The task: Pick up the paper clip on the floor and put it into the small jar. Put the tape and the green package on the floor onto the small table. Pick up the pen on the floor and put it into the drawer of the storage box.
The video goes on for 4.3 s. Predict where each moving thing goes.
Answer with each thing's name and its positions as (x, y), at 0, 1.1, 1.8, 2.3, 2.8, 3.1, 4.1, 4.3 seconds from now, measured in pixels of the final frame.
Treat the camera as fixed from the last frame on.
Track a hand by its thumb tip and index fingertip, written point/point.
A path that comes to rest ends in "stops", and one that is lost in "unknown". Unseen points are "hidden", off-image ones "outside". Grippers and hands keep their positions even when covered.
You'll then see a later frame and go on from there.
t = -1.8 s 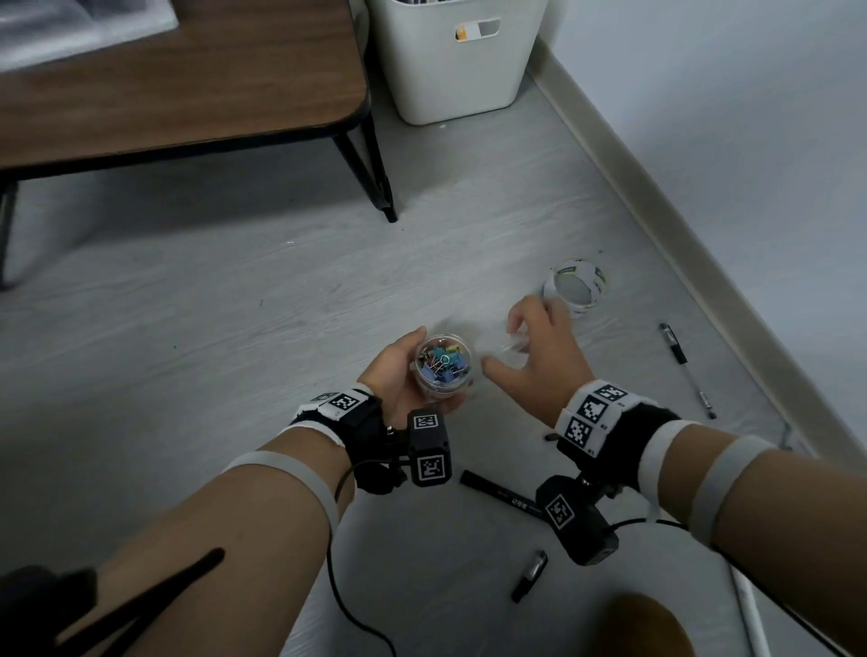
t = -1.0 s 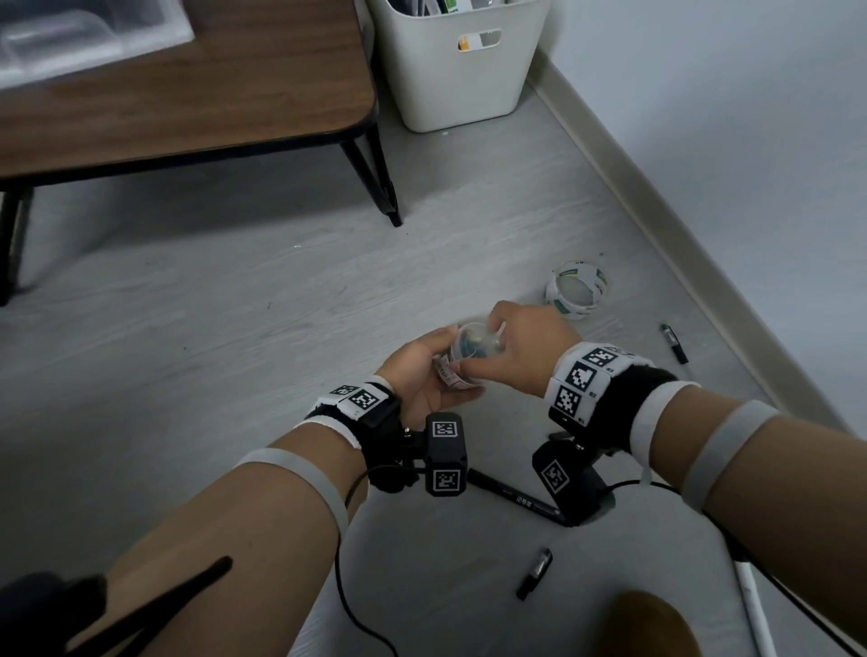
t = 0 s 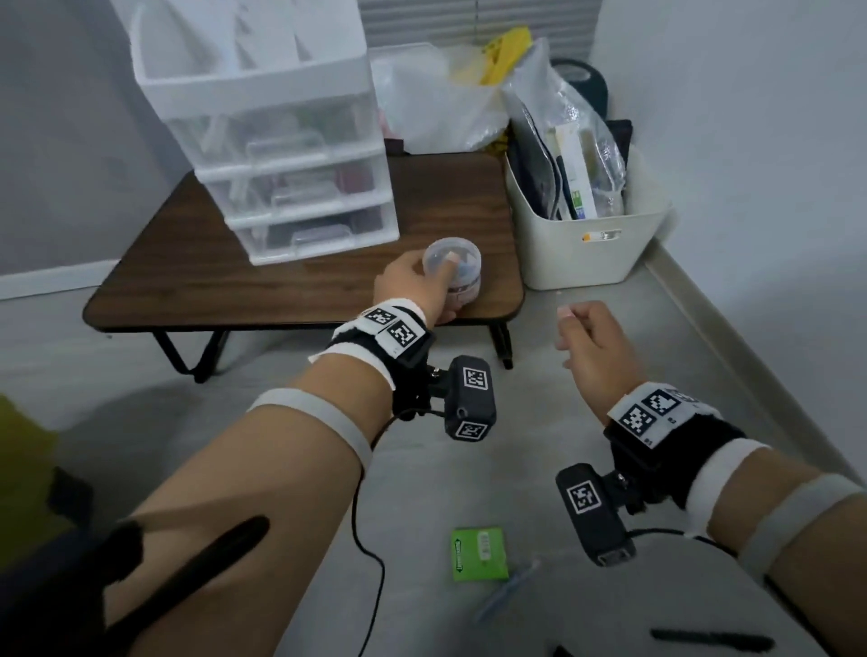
roll of tape: (695, 484) (695, 484) (640, 493) (528, 399) (392, 267) (401, 263) stops
flat green package: (478, 553) (502, 547) (524, 508) (478, 428) (298, 263) (297, 273) hidden hidden
black marker: (713, 639) (713, 639) (713, 639) (713, 639) (713, 639) (713, 639) (713, 639) outside
light blue pen: (507, 591) (507, 591) (507, 591) (507, 591) (507, 591) (507, 591) (621, 637) hidden
thin black pen: hidden (663, 635) hidden hidden hidden hidden outside outside
left hand: (458, 250)/(438, 252) (522, 571)/(489, 511) (560, 506)/(539, 510) (511, 406)/(510, 405) (331, 279)/(303, 245) (318, 306)/(302, 274) (615, 645)/(613, 631) outside
right hand: (561, 309)/(557, 322) (661, 600)/(655, 580) (632, 517)/(642, 514) (534, 457)/(530, 434) (402, 300)/(385, 274) (432, 345)/(412, 301) outside outside

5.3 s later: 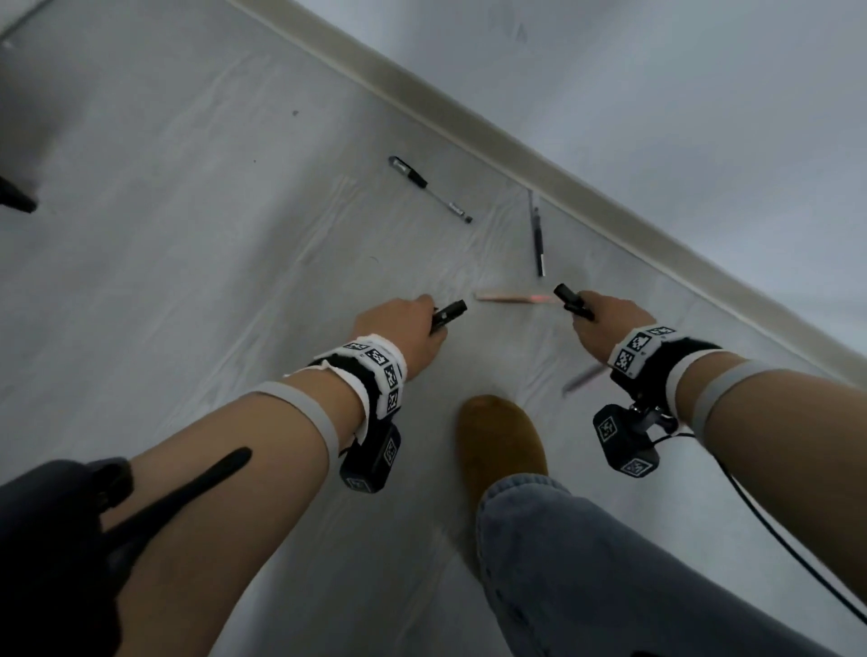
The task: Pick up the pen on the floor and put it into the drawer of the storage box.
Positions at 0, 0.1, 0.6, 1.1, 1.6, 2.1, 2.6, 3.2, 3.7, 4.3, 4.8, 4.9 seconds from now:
black marker: (447, 314) (476, 306) (530, 303) (446, 164) (425, 199) (138, 127) hidden hidden hidden outside outside outside
clear gel pen with black cap: (429, 188) (429, 188) (429, 188) (430, 196) (434, 258) (220, 161) hidden hidden hidden hidden hidden hidden
thin black pen: (577, 310) (594, 331) (583, 336) (548, 211) (525, 194) (238, 115) hidden hidden hidden hidden hidden hidden
white marker with black cap: (569, 297) (588, 324) (587, 344) (543, 213) (520, 191) outside hidden hidden hidden hidden hidden hidden
pink pen: (515, 298) (515, 298) (533, 292) (423, 147) (405, 185) hidden hidden hidden hidden hidden hidden hidden
dark pen with clear end: (536, 234) (536, 234) (536, 234) (539, 199) hidden hidden hidden hidden hidden hidden hidden hidden
bunch of pens and markers: hidden hidden hidden hidden hidden (185, 139) outside hidden hidden outside outside outside
left hand: (444, 322)/(425, 320) (470, 308)/(454, 306) (510, 303)/(507, 291) (457, 170)/(419, 158) (433, 204)/(423, 216) (196, 130)/(224, 136) unknown
right hand: (577, 313)/(573, 317) (604, 337)/(600, 338) (589, 353)/(590, 341) (530, 235)/(554, 225) (516, 213)/(518, 214) (174, 74)/(169, 76) unknown

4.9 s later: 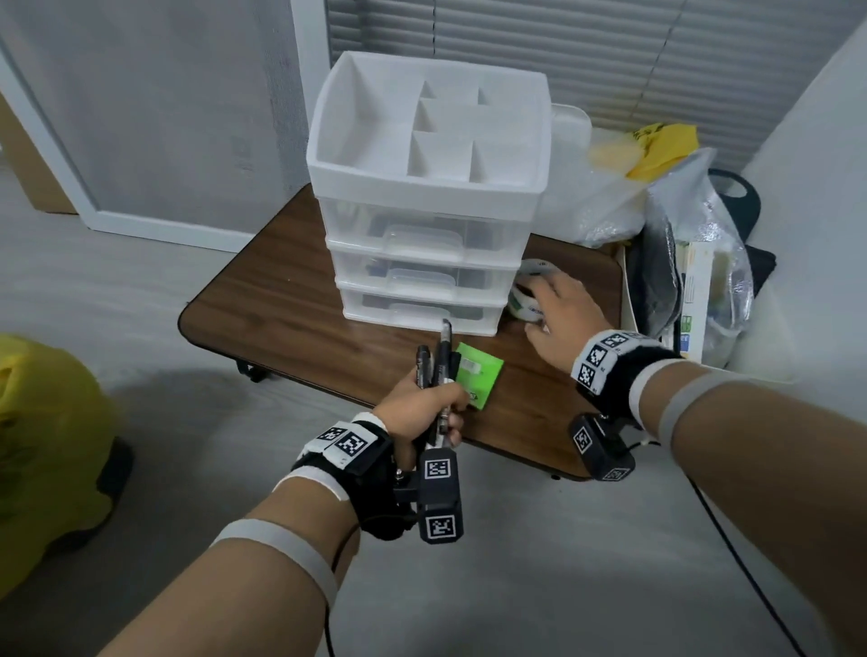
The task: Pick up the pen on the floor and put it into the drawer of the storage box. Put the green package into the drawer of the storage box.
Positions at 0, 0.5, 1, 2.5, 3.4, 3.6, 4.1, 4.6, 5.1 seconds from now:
flat green package: (475, 374) (539, 344) (504, 379) (504, 379) (504, 379) (504, 379) (504, 379) (504, 379) (518, 375)
black marker: (424, 367) (432, 347) (262, 344) hidden hidden hidden hidden hidden hidden
white marker with black cap: (444, 373) (455, 359) (310, 361) (394, 296) hidden hidden hidden hidden hidden
bunch of pens and markers: (438, 373) (448, 351) (287, 357) (375, 306) (400, 320) (401, 325) (407, 326) (407, 326) hidden
white plastic storage box with drawers: (428, 196) (428, 196) (428, 196) (428, 196) (428, 196) (428, 196) (428, 196) (434, 212) (428, 223)
clear plastic drawer: (420, 313) (420, 313) (417, 312) (408, 360) (408, 360) (408, 360) (414, 348) (410, 325) (431, 335)
left hand: (468, 404)/(457, 391) (482, 376)/(481, 365) (328, 336)/(317, 356) (384, 280)/(399, 280) (383, 307)/(392, 312) (366, 329)/(368, 332) (364, 337)/(324, 302) (342, 299)/(349, 265) (375, 337)/(348, 270)
right hand: (532, 327)/(525, 285) (518, 383)/(499, 385) (413, 314)/(405, 316) (419, 326)/(426, 320) (444, 336)/(417, 314) (435, 329)/(416, 303) (452, 398)/(498, 305) (447, 344)/(499, 294) (477, 355)/(514, 316)

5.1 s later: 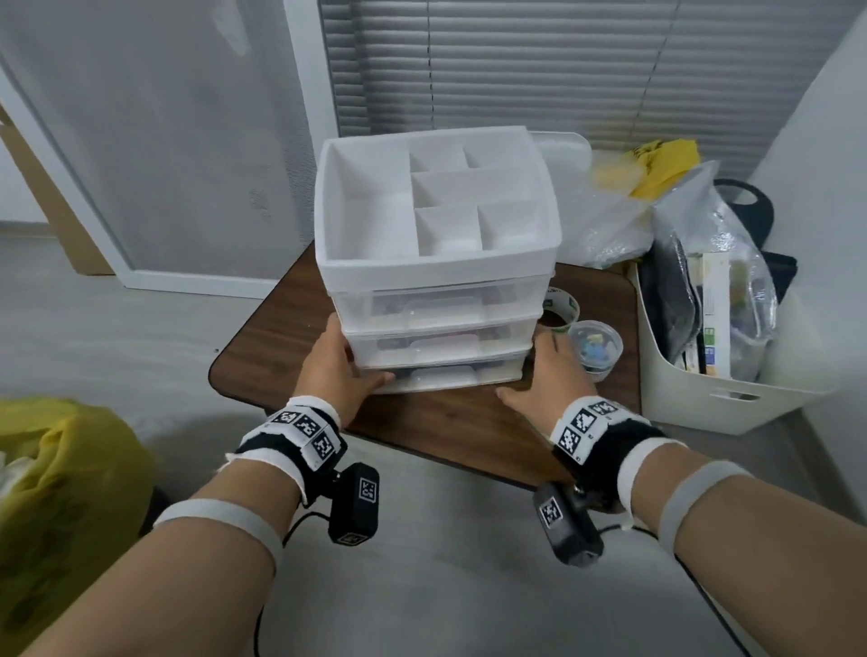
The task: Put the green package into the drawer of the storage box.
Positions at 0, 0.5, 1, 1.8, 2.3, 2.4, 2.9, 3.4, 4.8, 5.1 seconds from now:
flat green package: (531, 414) (532, 408) (485, 395) (533, 339) (462, 346) (462, 346) (462, 346) (463, 351) (472, 360) (472, 360)
green gum pack: hidden hidden hidden hidden hidden hidden (472, 298) (472, 298) (416, 334) (441, 343)
white plastic storage box with drawers: (438, 260) (434, 257) (439, 253) (437, 255) (426, 249) stops
clear plastic drawer: (442, 347) (442, 347) (456, 349) (462, 358) (462, 358) (460, 356) (477, 361) (462, 360) stops
left hand: (393, 377)/(364, 316) (414, 363)/(359, 326) (386, 296)/(345, 281) (399, 278)/(355, 278) (398, 278)/(356, 275) (395, 274)/(356, 272) (395, 264)/(355, 267) stops
right hand: (494, 388)/(529, 346) (512, 399)/(523, 397) (462, 347)/(463, 361) (530, 322)/(529, 312) (514, 325)/(510, 313) (497, 340)/(496, 331) (502, 381)/(502, 380) (475, 338)/(464, 310) (436, 329)/(449, 322) (456, 327)/(477, 336)

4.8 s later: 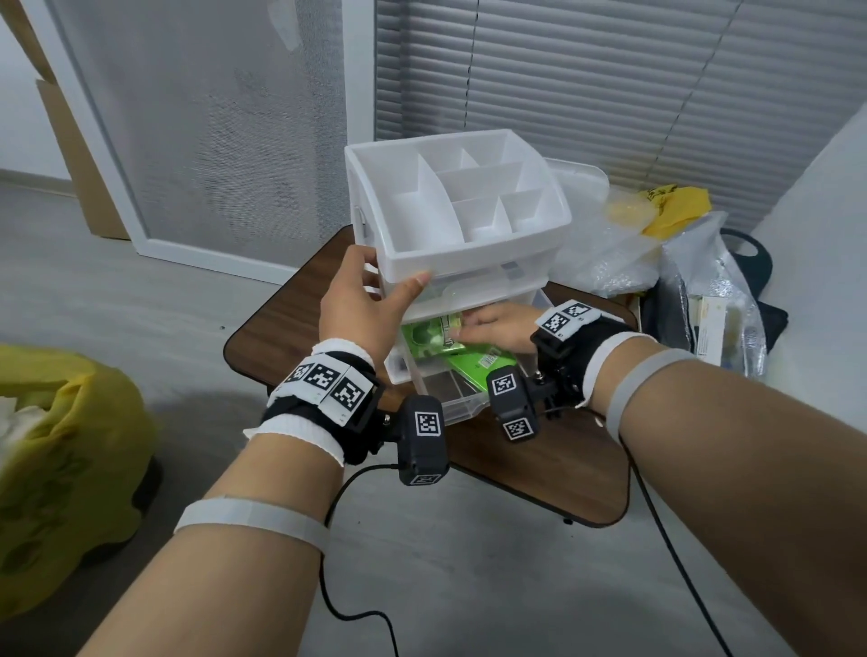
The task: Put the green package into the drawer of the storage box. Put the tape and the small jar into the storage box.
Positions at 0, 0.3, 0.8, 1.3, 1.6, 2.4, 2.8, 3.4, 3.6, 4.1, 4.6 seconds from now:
small clear jar of paper clips: (605, 368) (605, 368) (605, 368) (605, 368) (605, 368) (605, 368) (605, 368) (605, 368) (605, 368) (585, 377) (675, 287)
roll of tape: (568, 331) (568, 331) (568, 331) (568, 331) (568, 331) (568, 331) (568, 331) (568, 331) (563, 337) (552, 348) (680, 209)
flat green package: (482, 364) (482, 364) (482, 364) (435, 349) (430, 348) (423, 328) hidden hidden hidden hidden hidden
green gum pack: (433, 336) (455, 348) (481, 353) (436, 342) (427, 340) hidden hidden hidden hidden hidden hidden
white plastic storage box with drawers: (458, 257) (457, 258) (457, 261) (457, 254) (456, 253) (456, 253) (446, 255) (450, 245) stops
clear plastic drawer: (467, 368) (467, 368) (467, 368) (467, 368) (467, 368) (468, 339) (460, 324) hidden hidden hidden hidden
clear plastic drawer: (474, 287) (474, 287) (474, 287) (474, 287) (474, 287) (474, 287) (474, 287) (481, 308) (497, 325) (486, 327) (486, 327)
left hand: (424, 271)/(389, 265) (424, 272)/(387, 264) (423, 274)/(388, 266) (423, 274)/(389, 267) (424, 273)/(388, 266) (422, 273)/(390, 268) (422, 272)/(387, 268) (404, 246)/(382, 263) (404, 248)/(383, 255) (412, 272)/(386, 273) (417, 271)/(387, 266)
right hand: (453, 334)/(463, 329) (471, 335)/(488, 346) (490, 342)/(480, 323) (409, 366)/(441, 340) (445, 372)/(447, 350) (494, 361)/(482, 339) (477, 358)/(463, 327) (499, 298)/(489, 324) (519, 345)/(506, 357) (557, 380)/(571, 338) (660, 265)/(685, 252)

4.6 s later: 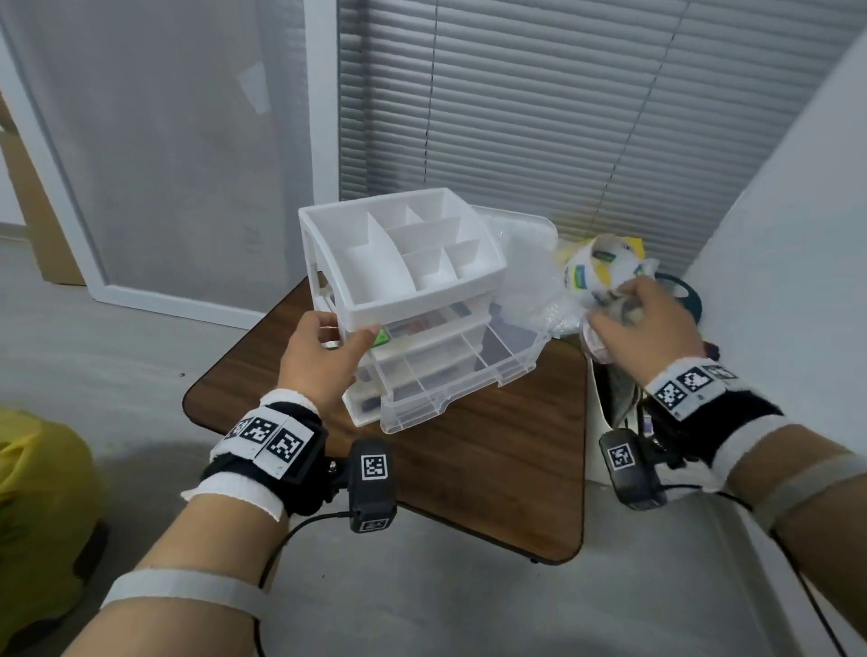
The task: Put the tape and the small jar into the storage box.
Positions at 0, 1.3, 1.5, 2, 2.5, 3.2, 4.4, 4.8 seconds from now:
small clear jar of paper clips: (604, 335) (402, 305) (484, 386) (445, 410) (425, 277) (331, 232) (394, 236) (394, 236)
roll of tape: (601, 268) (462, 319) (427, 333) (427, 333) hidden hidden hidden hidden
white plastic storage box with drawers: (404, 301) (396, 296) (397, 300) (400, 300) (383, 298) (366, 292) (429, 294) (429, 294)
clear plastic drawer: (454, 368) (454, 368) (454, 368) (424, 343) (423, 321) stops
small brown wooden table: (406, 423) (406, 423) (406, 423) (406, 423) (406, 423) (406, 423) (404, 402) (405, 412)
left hand: (375, 323)/(347, 318) (383, 345)/(348, 311) (398, 391)/(354, 300) (356, 299)/(343, 306) (355, 293)/(342, 309) (349, 283)/(333, 280) (258, 384)/(203, 379) (255, 386)/(196, 388)
right hand: (591, 314)/(612, 303) (383, 338)/(389, 290) (450, 366)/(467, 360) (417, 380)/(431, 349) (406, 297)/(432, 259) (346, 255)/(345, 219) (550, 427)/(586, 421) (542, 414)/(585, 412)

